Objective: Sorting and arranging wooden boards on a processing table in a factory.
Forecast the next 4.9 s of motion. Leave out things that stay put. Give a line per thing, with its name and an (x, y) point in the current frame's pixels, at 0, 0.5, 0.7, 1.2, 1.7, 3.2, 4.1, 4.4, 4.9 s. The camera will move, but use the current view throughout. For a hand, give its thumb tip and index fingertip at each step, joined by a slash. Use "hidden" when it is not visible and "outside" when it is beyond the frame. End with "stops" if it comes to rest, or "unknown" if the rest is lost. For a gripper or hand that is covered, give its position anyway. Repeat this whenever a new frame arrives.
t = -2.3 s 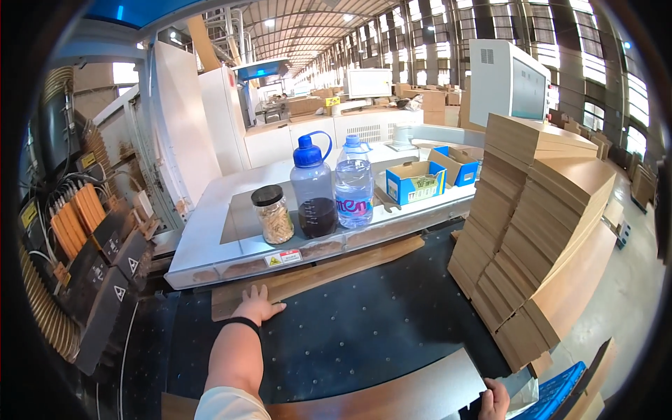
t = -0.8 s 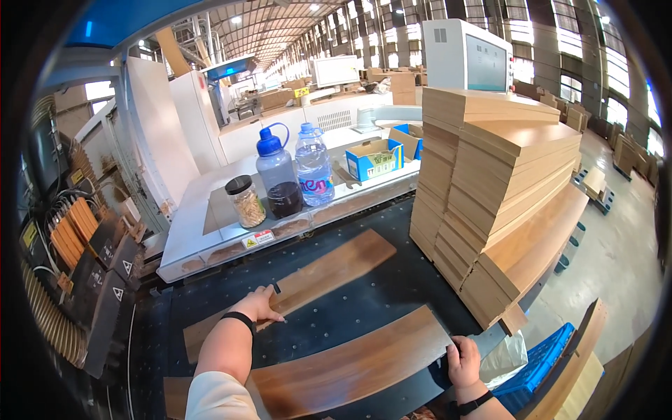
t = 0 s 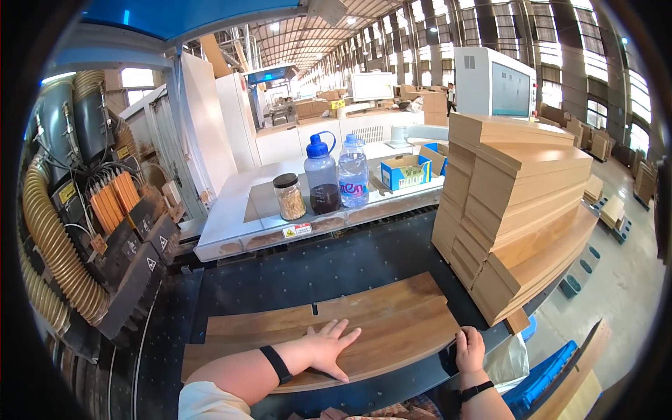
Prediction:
plain wooden board: (326, 352) (321, 349) (329, 320) (297, 263) (271, 260) (282, 252) (176, 258) stops
plain wooden board: hidden hidden (338, 373) (338, 373) (338, 373) (338, 373) (336, 353) (329, 358) (328, 364)
left hand: (345, 381)/(360, 330) (345, 379)/(366, 332) (335, 356)/(355, 299) (322, 288)/(339, 250) (293, 276)/(312, 263) (282, 269)/(283, 260) (281, 357)/(284, 332) (241, 396)/(223, 377) (204, 387)/(193, 382)

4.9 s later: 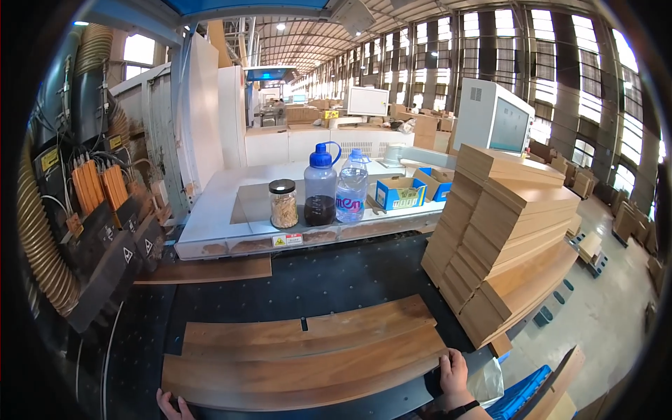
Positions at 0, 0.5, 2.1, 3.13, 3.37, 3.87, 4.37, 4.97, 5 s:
plain wooden board: (311, 380) (314, 390) stops
left hand: (181, 399)/(168, 392) (179, 410)/(163, 402) (175, 411)/(170, 409) (176, 412)/(167, 402) stops

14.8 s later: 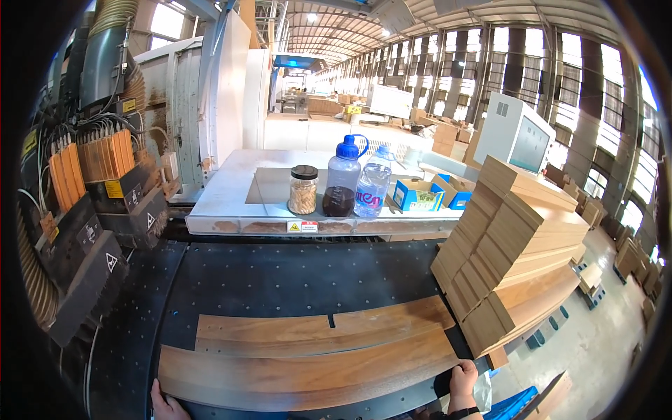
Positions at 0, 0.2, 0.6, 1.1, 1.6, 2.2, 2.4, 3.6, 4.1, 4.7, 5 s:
plain wooden board: (315, 382) (316, 383) (317, 382) (316, 383) (316, 382) (318, 382) (318, 383) (299, 383) (295, 381) (298, 382) (302, 381)
left hand: (166, 393)/(153, 379) (166, 393)/(154, 379) (165, 393)/(153, 378) (169, 392)/(153, 380) (169, 393)/(155, 382) (168, 394)/(156, 381) (168, 393)/(156, 381) (170, 393)/(158, 382) (176, 403)/(160, 387) (170, 397)/(159, 381) (170, 396)/(159, 381)

